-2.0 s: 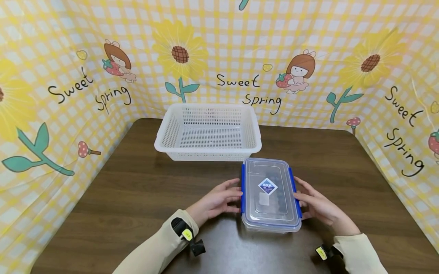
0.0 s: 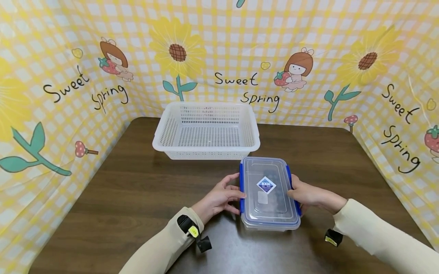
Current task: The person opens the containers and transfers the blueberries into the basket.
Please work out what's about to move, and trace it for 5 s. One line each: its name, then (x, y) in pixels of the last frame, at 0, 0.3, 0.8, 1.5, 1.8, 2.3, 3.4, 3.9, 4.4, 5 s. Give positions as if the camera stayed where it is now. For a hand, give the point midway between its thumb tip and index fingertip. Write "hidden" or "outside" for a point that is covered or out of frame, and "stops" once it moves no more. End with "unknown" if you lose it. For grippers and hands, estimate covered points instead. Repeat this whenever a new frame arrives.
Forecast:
left hand: (235, 184) (235, 184) (235, 184) (235, 184) (235, 184) (235, 184) (235, 185) (238, 185) (235, 192) (226, 190)
right hand: (279, 184) (281, 184) (282, 185) (283, 184) (286, 187) (291, 184) (281, 186) stops

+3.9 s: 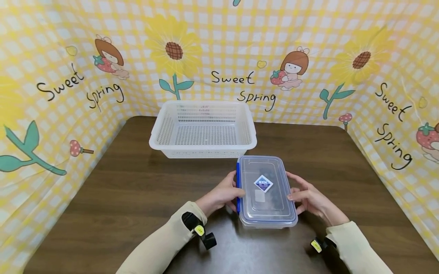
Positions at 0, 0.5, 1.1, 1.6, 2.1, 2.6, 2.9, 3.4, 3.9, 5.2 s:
clear plastic lid with blue rim and diamond label: (265, 190) (265, 190) (265, 190) (265, 190) (265, 190) (266, 189) (266, 188) (269, 184) (280, 180) (329, 182)
left hand: (235, 183) (232, 190) (223, 188) (224, 185) (230, 187) (230, 189) (229, 189) (232, 185) (243, 182) (301, 180)
right hand: (277, 184) (277, 184) (277, 184) (278, 185) (284, 192) (281, 198) (281, 196) (285, 192) (299, 188) (345, 190)

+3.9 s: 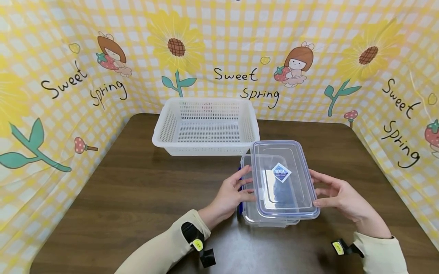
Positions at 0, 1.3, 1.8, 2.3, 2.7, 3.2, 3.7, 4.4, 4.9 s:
clear plastic lid with blue rim and diamond label: (283, 178) (333, 180) (333, 187) (329, 195) (325, 194) stops
left hand: (246, 180) (304, 179) (303, 168) (305, 173) (300, 171) (289, 157) (266, 146) (261, 163) (267, 178)
right hand: (302, 187) (350, 189) (351, 194) (351, 191) (352, 185) (339, 173) (314, 164) (285, 173) (282, 179)

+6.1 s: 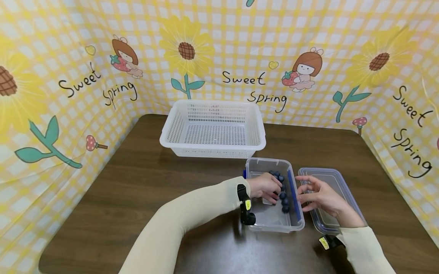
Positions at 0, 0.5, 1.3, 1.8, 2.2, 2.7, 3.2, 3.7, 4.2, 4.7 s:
blueberry: hidden hidden (268, 161) (250, 135) (227, 116) (214, 116) (224, 135) stops
left hand: (273, 190) (276, 188) (261, 159) (241, 134) (220, 115) (206, 114) (202, 114) (205, 116) (228, 122) (249, 138)

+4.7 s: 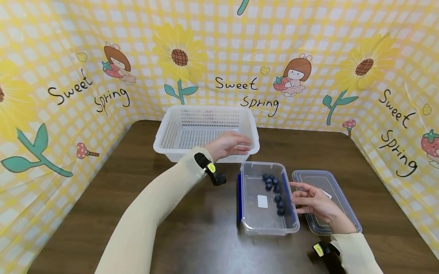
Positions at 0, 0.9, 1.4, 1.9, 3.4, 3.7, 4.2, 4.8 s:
blueberry: (281, 212) (281, 212) (281, 212) (281, 212) (284, 215) (282, 206) (271, 173) (244, 139)
left hand: (243, 141) (264, 180) (268, 199) (272, 209) (281, 213) (277, 203) (263, 170) (237, 137)

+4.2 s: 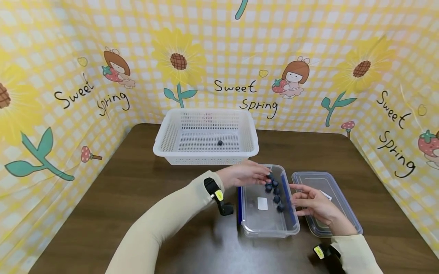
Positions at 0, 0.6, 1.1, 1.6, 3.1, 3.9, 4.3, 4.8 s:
blueberry: (270, 175) (243, 141) (213, 125) (202, 122) hidden (228, 134) stops
left hand: (262, 172) (237, 140) (207, 123) (195, 120) (227, 130) (258, 165) (267, 191) (274, 205)

